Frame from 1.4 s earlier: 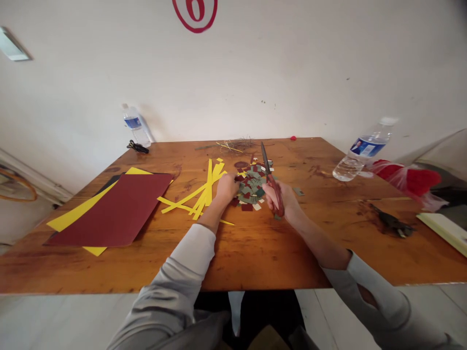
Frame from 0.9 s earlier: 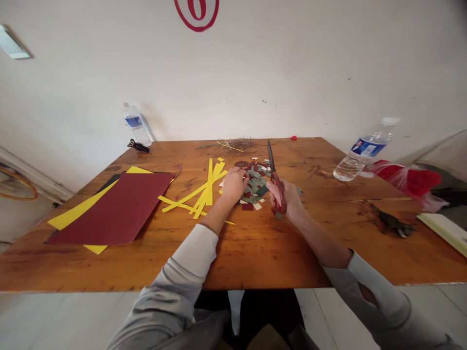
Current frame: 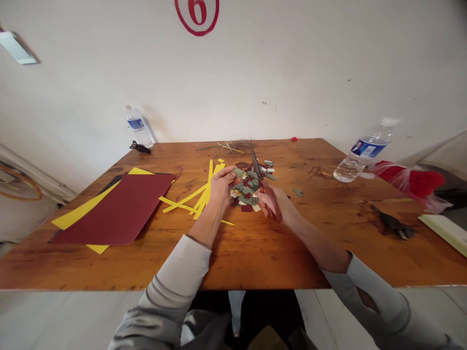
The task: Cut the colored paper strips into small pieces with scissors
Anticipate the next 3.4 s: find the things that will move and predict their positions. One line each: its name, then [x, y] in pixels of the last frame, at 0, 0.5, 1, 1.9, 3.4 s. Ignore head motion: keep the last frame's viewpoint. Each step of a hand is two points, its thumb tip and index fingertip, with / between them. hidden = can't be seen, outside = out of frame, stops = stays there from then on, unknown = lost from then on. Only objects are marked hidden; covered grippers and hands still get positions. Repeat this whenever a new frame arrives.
red-handled scissors: [262, 182] [255, 189] [255, 188] [254, 192] [255, 192]
small maroon paper piece: [236, 172] [229, 162] [228, 161] [233, 168] [236, 170]
left hand: [238, 173]/[235, 169] [227, 164]/[221, 156] [227, 165]/[224, 163] [237, 166]/[231, 171] [237, 171]/[231, 173]

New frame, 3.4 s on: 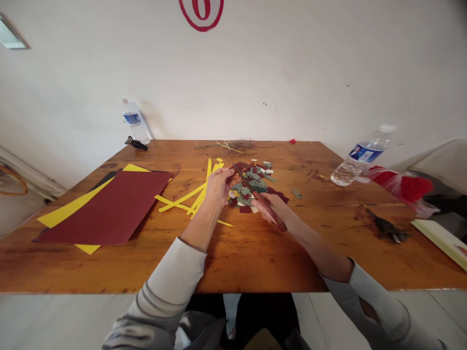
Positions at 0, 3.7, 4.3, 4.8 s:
red-handled scissors: [254, 193] [264, 186] [260, 189] [260, 189]
notched maroon paper piece: hidden [243, 182] [240, 173] [232, 166]
left hand: [236, 171]/[230, 173] [239, 185]/[241, 187] [240, 178]/[236, 177] [232, 171]/[226, 172]
right hand: [248, 201]/[258, 207] [255, 190]/[262, 200] [255, 195]/[261, 202] [252, 196]/[264, 204]

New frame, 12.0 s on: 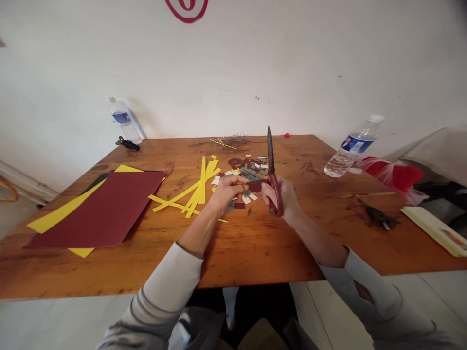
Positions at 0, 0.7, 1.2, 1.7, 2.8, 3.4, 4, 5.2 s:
red-handled scissors: [273, 174] [273, 175] [271, 175] hidden [246, 206] [259, 187] [260, 182] [262, 181]
dark green paper piece: [255, 186] [254, 180] [253, 178] [239, 185] [235, 180] hidden hidden hidden
left hand: [250, 188]/[248, 185] [249, 182]/[246, 176] [248, 182]/[246, 171] [245, 180]/[239, 181] [232, 182]/[239, 172] [226, 176]/[223, 165] [227, 177]/[225, 169] [245, 193]/[244, 187]

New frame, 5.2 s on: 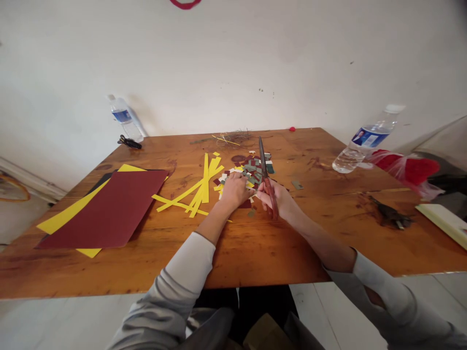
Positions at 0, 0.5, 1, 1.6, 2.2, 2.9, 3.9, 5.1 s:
red-handled scissors: [266, 179] [269, 177] [267, 177] [266, 177] [266, 178] [261, 178] [262, 178] [254, 192]
small maroon paper piece: hidden hidden hidden hidden hidden hidden [243, 176] [224, 160]
left hand: [249, 190]/[248, 184] [248, 180]/[249, 185] [231, 177]/[232, 180] [230, 191]/[233, 187] [237, 182]/[237, 185] [238, 190]/[239, 190] [243, 184]/[243, 185] [222, 161]/[214, 166]
right hand: [255, 194]/[261, 191] [255, 191]/[262, 190] [255, 191]/[261, 192] [255, 192]/[260, 192] [253, 192]/[260, 192] [251, 193]/[258, 192] [255, 189]/[268, 194] [245, 199]/[253, 209]

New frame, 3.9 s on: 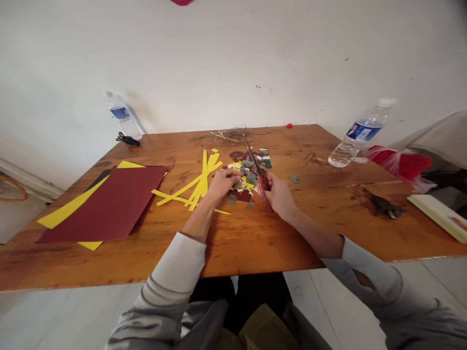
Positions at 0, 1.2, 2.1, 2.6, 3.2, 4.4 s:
red-handled scissors: [259, 172] [252, 185] stops
small maroon paper piece: [242, 171] [223, 154] [234, 156] stops
left hand: [241, 178]/[242, 179] [220, 155]/[213, 160] [231, 157]/[223, 163] stops
right hand: [253, 183]/[265, 187] [243, 192]/[251, 202] [243, 194]/[254, 204] [243, 196]/[258, 203] stops

